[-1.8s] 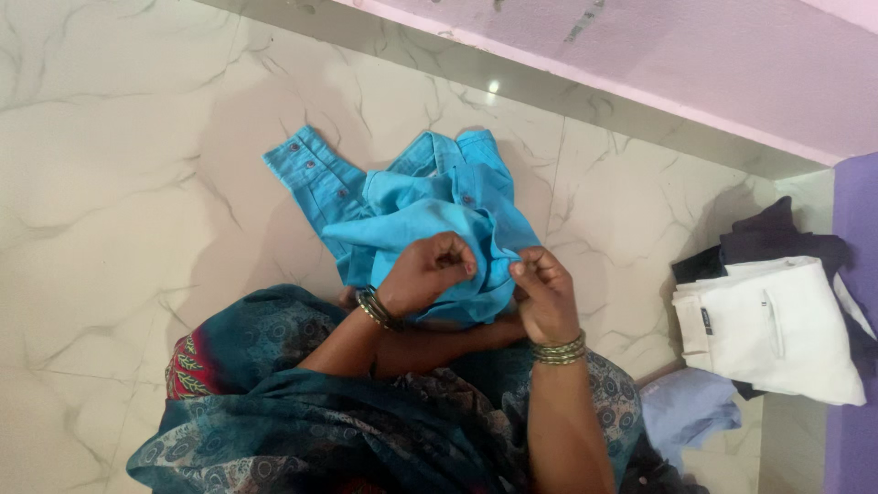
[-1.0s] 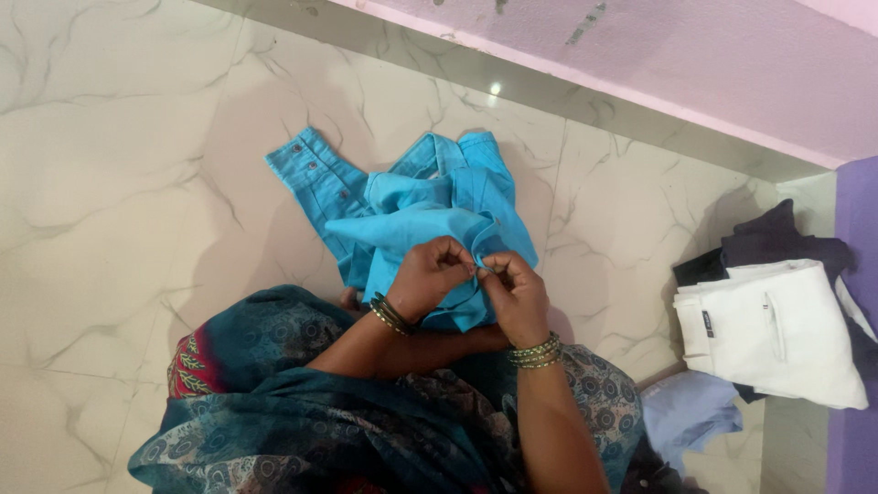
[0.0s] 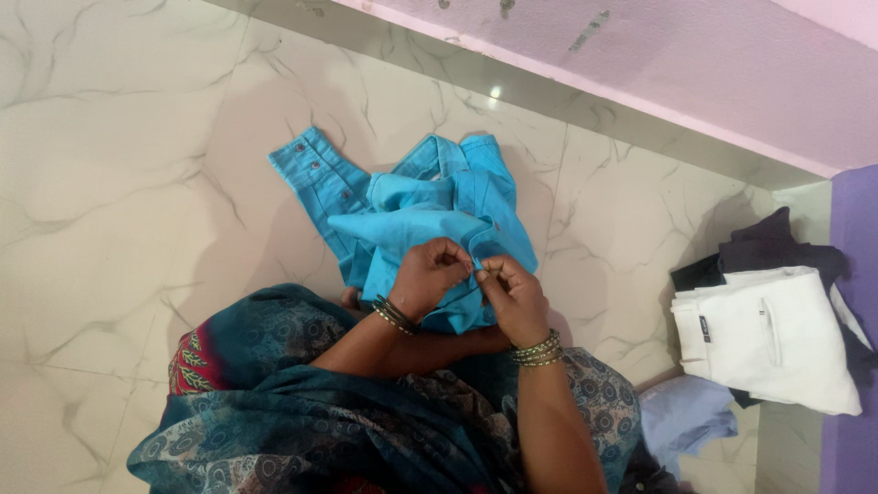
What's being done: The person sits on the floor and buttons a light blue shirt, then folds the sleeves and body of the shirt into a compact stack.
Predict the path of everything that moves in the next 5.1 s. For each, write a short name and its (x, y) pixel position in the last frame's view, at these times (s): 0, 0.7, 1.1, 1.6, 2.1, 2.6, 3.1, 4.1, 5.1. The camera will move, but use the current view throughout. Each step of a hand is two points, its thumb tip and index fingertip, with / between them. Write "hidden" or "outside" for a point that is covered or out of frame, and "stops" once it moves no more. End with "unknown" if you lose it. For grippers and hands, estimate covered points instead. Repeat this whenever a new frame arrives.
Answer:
left hand: (468, 267)/(467, 263) (464, 266)/(468, 265) (468, 267)/(468, 265) (464, 266)/(460, 259) (470, 263)/(463, 259) (468, 279)/(470, 253) (469, 268)/(461, 262) (444, 232)/(451, 225) (460, 261)/(461, 255)
right hand: (481, 274)/(477, 272) (475, 277)/(478, 274) (469, 275)/(479, 273) (468, 276)/(474, 274) (482, 260)/(474, 267) (522, 258)/(521, 262) (522, 251)/(522, 234) (512, 258)/(519, 257) (506, 267)/(518, 260)

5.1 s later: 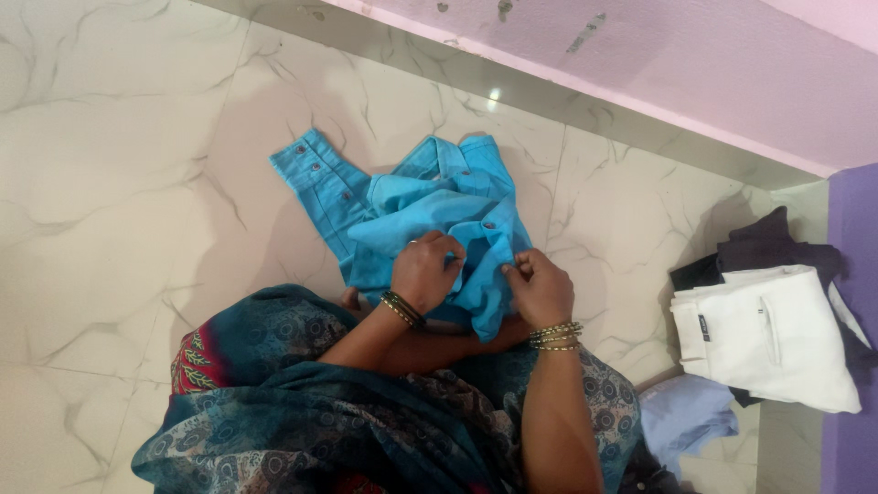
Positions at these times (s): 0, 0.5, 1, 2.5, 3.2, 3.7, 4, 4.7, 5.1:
right hand: (504, 268)/(516, 261) (492, 274)/(491, 269) (484, 266)/(487, 264) (491, 262)/(487, 262) (490, 261)/(482, 260) (478, 268)/(478, 259) (472, 270)/(476, 258) (478, 266)/(474, 259) (467, 269)/(473, 256)

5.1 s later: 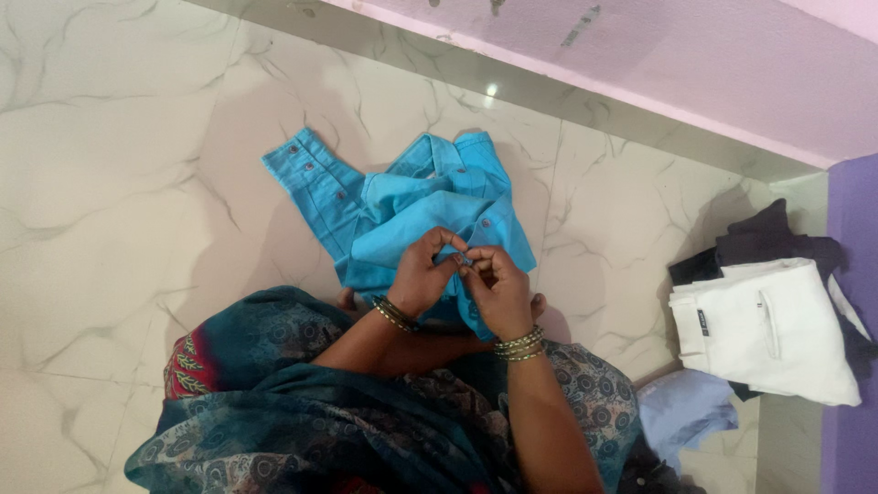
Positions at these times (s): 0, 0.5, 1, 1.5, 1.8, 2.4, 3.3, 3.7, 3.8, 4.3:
light blue button-up shirt: (421, 221) (421, 220) (420, 220) (420, 221) (420, 217) (426, 209) (457, 252) (443, 277) (440, 285) (444, 292)
left hand: (459, 258)/(460, 248) (460, 263)/(460, 250) (461, 257)/(455, 251) (463, 257)/(457, 253) (459, 249)/(457, 242) (440, 232)/(442, 217) (429, 243)/(412, 217) (479, 342)/(469, 319) (478, 347)/(461, 330) (477, 338)/(455, 327)
right hand: (463, 269)/(469, 255) (458, 274)/(466, 260) (467, 266)/(468, 255) (476, 257)/(468, 250) (457, 274)/(466, 245) (481, 271)/(485, 236) (431, 378)/(429, 379) (444, 409)/(428, 400) (473, 326)/(465, 309) (484, 262)/(479, 247)

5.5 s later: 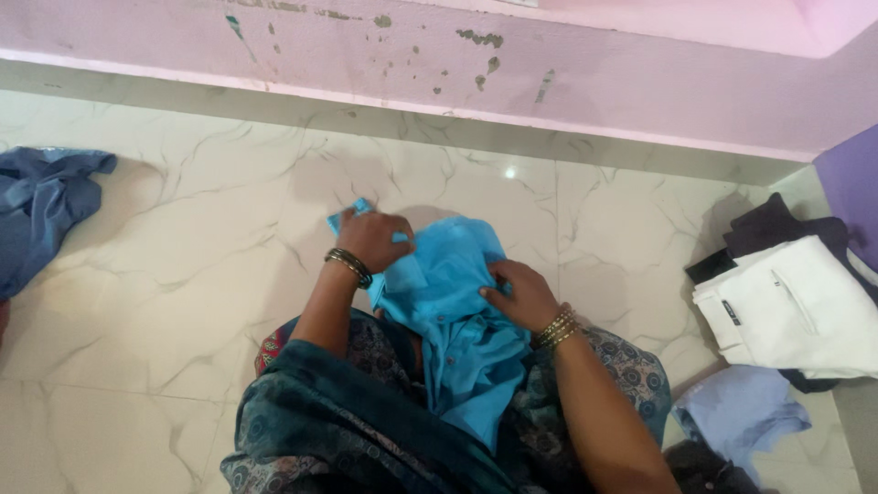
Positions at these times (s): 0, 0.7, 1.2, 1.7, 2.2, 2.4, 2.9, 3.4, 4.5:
light blue button-up shirt: (453, 302) (457, 316) (459, 313) (430, 275) (430, 243) (475, 186) (498, 218) (491, 235) (451, 250)
left hand: (410, 248)/(408, 240) (435, 274)/(436, 254) (445, 252)/(445, 240) (272, 193)/(276, 194) (245, 198)/(249, 197) (296, 189)/(294, 188) (409, 226)/(408, 217) (427, 295)/(426, 285) (350, 227)/(351, 221)
right hand: (481, 292)/(487, 271) (471, 280)/(478, 278) (479, 279)/(483, 261) (469, 321)/(471, 267) (613, 198)/(613, 201) (789, 163)/(788, 160) (561, 266)/(568, 249) (507, 242)/(495, 233) (458, 293)/(464, 264)

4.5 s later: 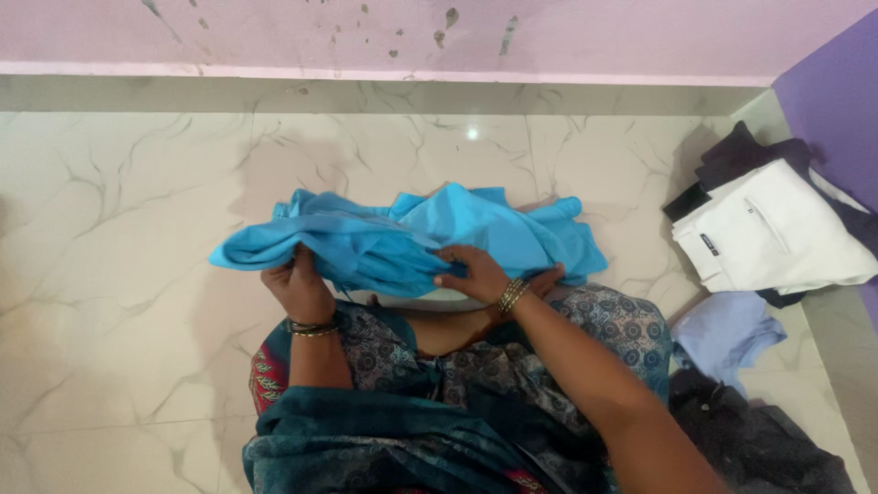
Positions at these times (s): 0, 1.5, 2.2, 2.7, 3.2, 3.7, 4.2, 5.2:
light blue button-up shirt: (418, 240) (405, 229) (366, 202) (417, 69) (416, 84) (427, 149) (463, 1) (426, 194)
left hand: (302, 237)/(303, 230) (345, 238)/(325, 219) (176, 165)/(150, 131) outside (158, 7)/outside (205, 23)/outside outside (293, 255)/(298, 234)
right hand: (434, 283)/(435, 251) (527, 212)/(522, 206) (607, 158)/(600, 144) (735, 7)/outside (736, 49)/(731, 42) (652, 105)/(644, 98) outside (606, 231)/(599, 223)

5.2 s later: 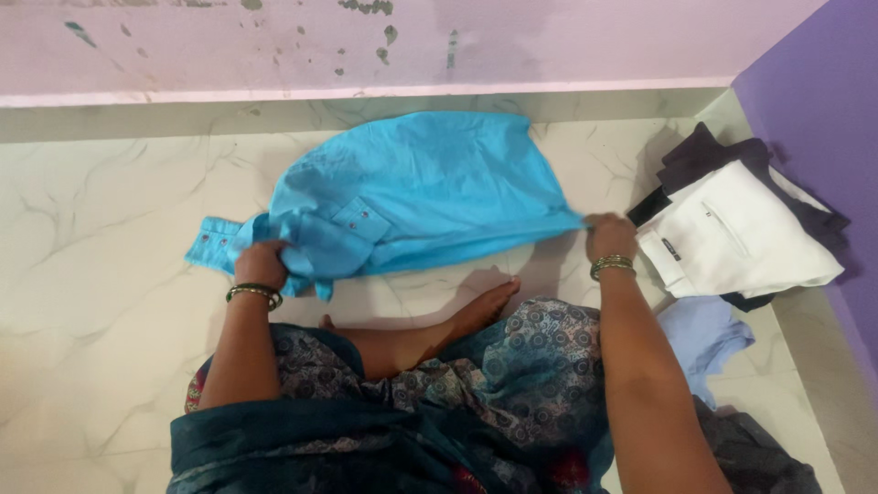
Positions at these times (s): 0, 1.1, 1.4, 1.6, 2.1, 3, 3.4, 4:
light blue button-up shirt: (412, 195) (427, 215) (415, 214) (421, 213) (415, 219) (409, 211) stops
left hand: (280, 255)/(286, 235) (303, 296)/(316, 282) (312, 291)/(317, 290) (317, 289)/(319, 290) (299, 280)/(299, 272) (393, 289)/(382, 253) (222, 220)/(220, 208) (57, 288)/(79, 263)
right hand: (594, 230)/(586, 222) (393, 254)/(399, 222) (379, 258)/(392, 240) (386, 250)/(392, 248) (631, 165)/(625, 160) (382, 268)/(376, 259) (538, 230)/(539, 222) (568, 277)/(562, 267)

